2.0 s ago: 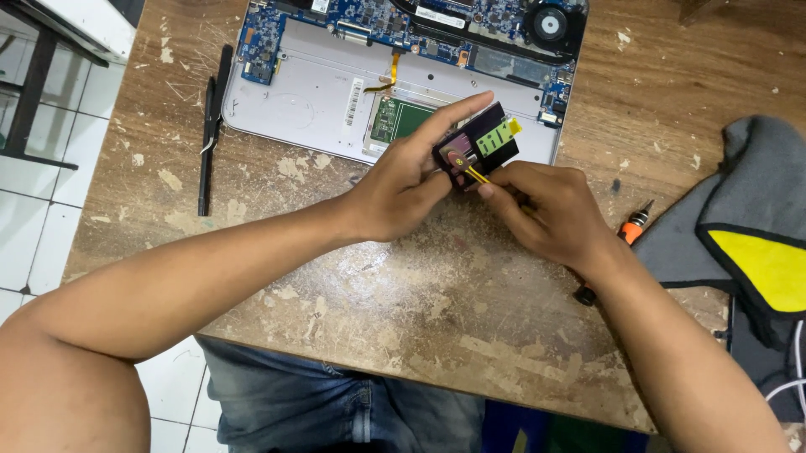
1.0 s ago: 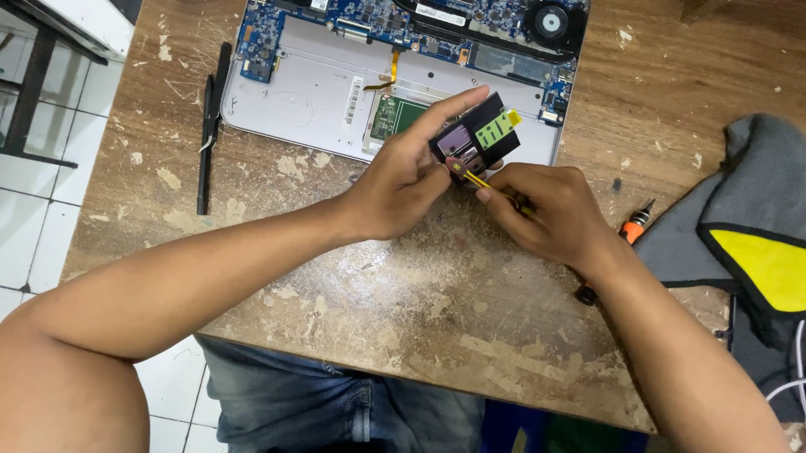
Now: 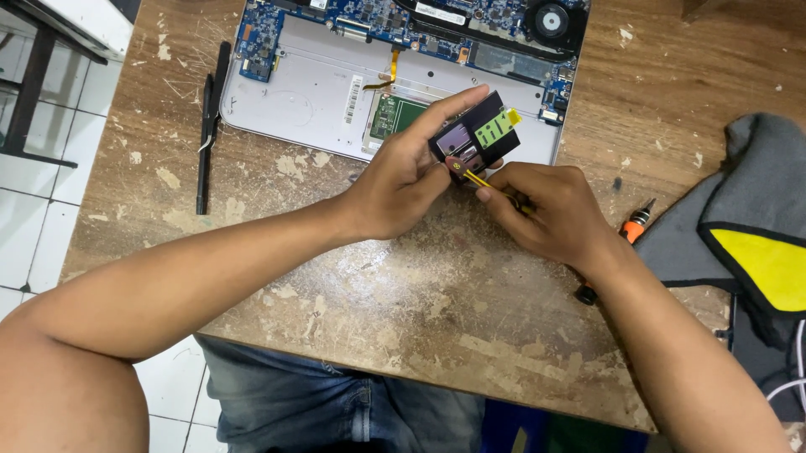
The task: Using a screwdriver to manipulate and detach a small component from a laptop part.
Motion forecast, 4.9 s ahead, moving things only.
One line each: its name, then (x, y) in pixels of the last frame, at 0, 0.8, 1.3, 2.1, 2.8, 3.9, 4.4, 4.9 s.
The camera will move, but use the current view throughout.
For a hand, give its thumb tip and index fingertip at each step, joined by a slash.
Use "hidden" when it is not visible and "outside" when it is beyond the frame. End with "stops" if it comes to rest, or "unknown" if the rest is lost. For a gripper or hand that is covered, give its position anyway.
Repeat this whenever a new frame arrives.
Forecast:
black flat laptop part with green label: (475, 137) (474, 138) (477, 142) (480, 147) (492, 132) (483, 157) stops
thin yellow tool with rounded tip: (479, 180) (478, 180) (479, 179) (481, 178) (508, 144) (499, 163) (495, 171) (496, 183)
left hand: (453, 162)/(480, 90) (458, 163)/(483, 90) (456, 168)/(488, 93) (463, 173)/(494, 101) (480, 173)/(483, 85) (477, 199)/(487, 101) (475, 191)/(477, 105) (477, 191)/(480, 108)
right hand: (482, 193)/(486, 199) (481, 194)/(484, 197) (483, 193)/(482, 198) (481, 190)/(486, 191) (514, 153)/(522, 162) (508, 170)/(513, 174) (503, 179)/(511, 184) (505, 191)/(512, 196)

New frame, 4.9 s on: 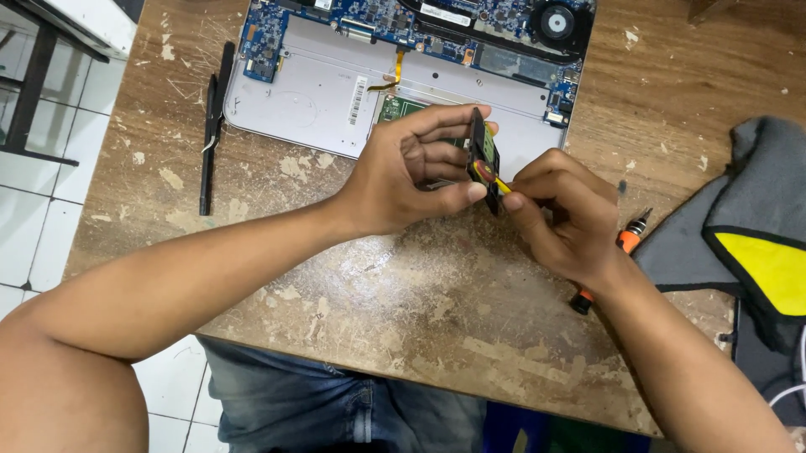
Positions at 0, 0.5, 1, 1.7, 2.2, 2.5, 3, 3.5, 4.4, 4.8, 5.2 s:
thin yellow tool with rounded tip: (501, 186) (501, 171) (502, 185) (502, 186) (503, 174) (501, 189) (534, 164) (507, 177) (506, 168) (504, 185) (504, 169)
left hand: (482, 193)/(486, 110) (480, 198)/(486, 111) (482, 198)/(479, 106) (484, 203)/(491, 124) (481, 204)/(483, 112) (484, 200)/(483, 108) (467, 194)/(480, 98) (463, 185)/(469, 104) (478, 188)/(477, 108) (476, 182)/(470, 104) (472, 182)/(476, 107)
right hand: (510, 194)/(517, 199) (510, 179)/(521, 191) (509, 191)/(523, 200) (511, 194)/(520, 201) (511, 182)/(521, 192) (510, 198)/(522, 204) (544, 174)/(553, 190) (515, 183)/(527, 198) (513, 176)/(526, 195) (513, 192)/(527, 210) (513, 176)/(524, 196)

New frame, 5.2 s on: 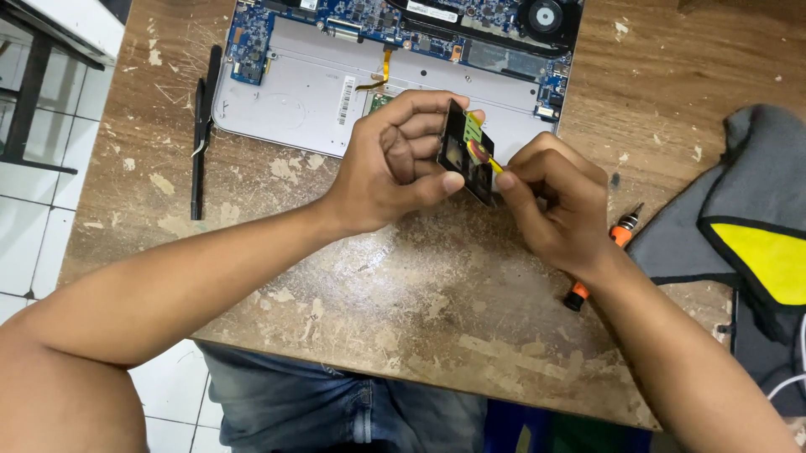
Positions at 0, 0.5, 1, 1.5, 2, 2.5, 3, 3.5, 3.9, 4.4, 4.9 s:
black flat laptop part with green label: (466, 151) (464, 165) (475, 165) (478, 179) (472, 158) (472, 161) (473, 164) (476, 167) (474, 170) stops
thin yellow tool with rounded tip: (494, 165) (497, 157) (492, 189) (492, 171) (490, 172) (490, 169) (490, 174) (491, 193) (489, 195) (499, 197) (495, 163)
left hand: (461, 179)/(463, 103) (453, 182)/(475, 118) (475, 197)/(478, 120) (477, 218)/(481, 132) (472, 202)/(470, 108) (472, 198)/(472, 113) (470, 202)/(475, 115) (474, 208)/(479, 120) (473, 209)/(481, 122) (473, 205)/(481, 120) (468, 200)/(475, 121)
right hand: (502, 172)/(515, 191) (505, 167)/(517, 182) (500, 195)/(509, 200) (502, 181)/(510, 186) (497, 179)/(503, 185) (498, 176)/(507, 186) (498, 179)/(506, 189) (499, 202)/(515, 211) (500, 203)/(502, 209) (508, 199)/(509, 211) (501, 170)/(516, 191)

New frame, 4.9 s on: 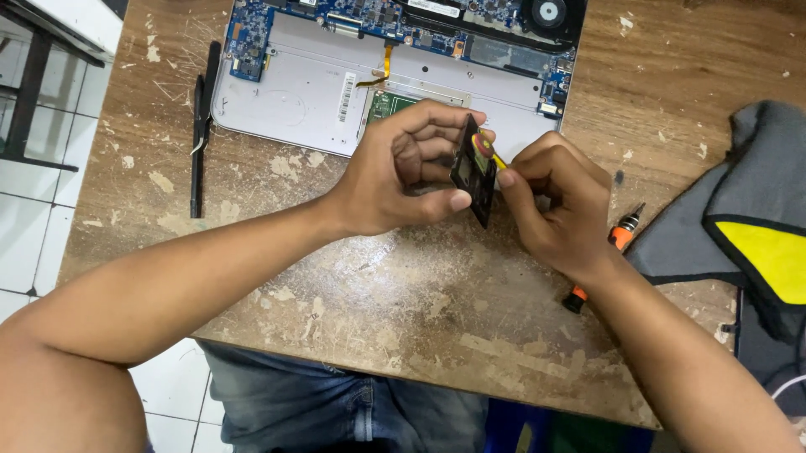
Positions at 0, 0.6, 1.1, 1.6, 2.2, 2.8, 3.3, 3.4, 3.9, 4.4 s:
thin yellow tool with rounded tip: (497, 161) (499, 162) (495, 176) (492, 191) (492, 173) (492, 173) (492, 189) (493, 190) (491, 183) (493, 168)
right hand: (504, 168)/(519, 189) (504, 171)/(518, 187) (500, 184)/(516, 196) (498, 196)/(515, 206) (499, 178)/(510, 192) (498, 178)/(509, 191) (498, 198)/(515, 204) (499, 199)/(515, 206) (495, 189)/(511, 199) (496, 176)/(510, 190)

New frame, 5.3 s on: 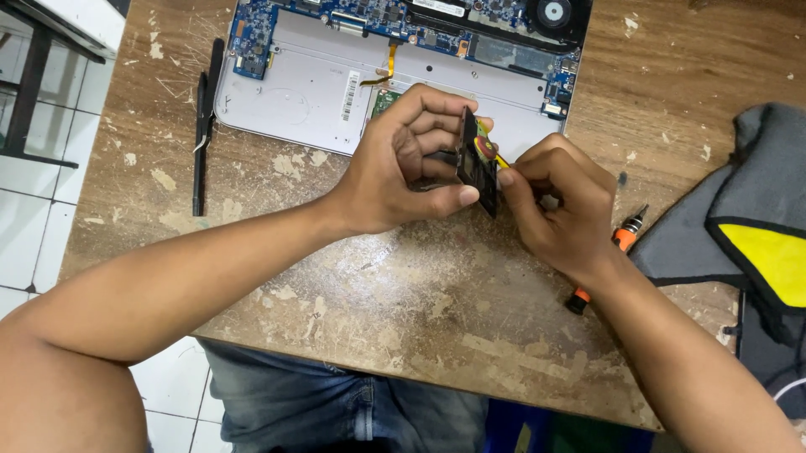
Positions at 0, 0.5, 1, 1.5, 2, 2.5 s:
thin yellow tool with rounded tip: (501, 162) (497, 175) (499, 194) (497, 172) (499, 172) (498, 179)
right hand: (505, 168)/(521, 187) (503, 181)/(517, 194) (504, 202)/(522, 210) (501, 177)/(516, 193) (505, 179)/(520, 192) (501, 184)/(517, 194)

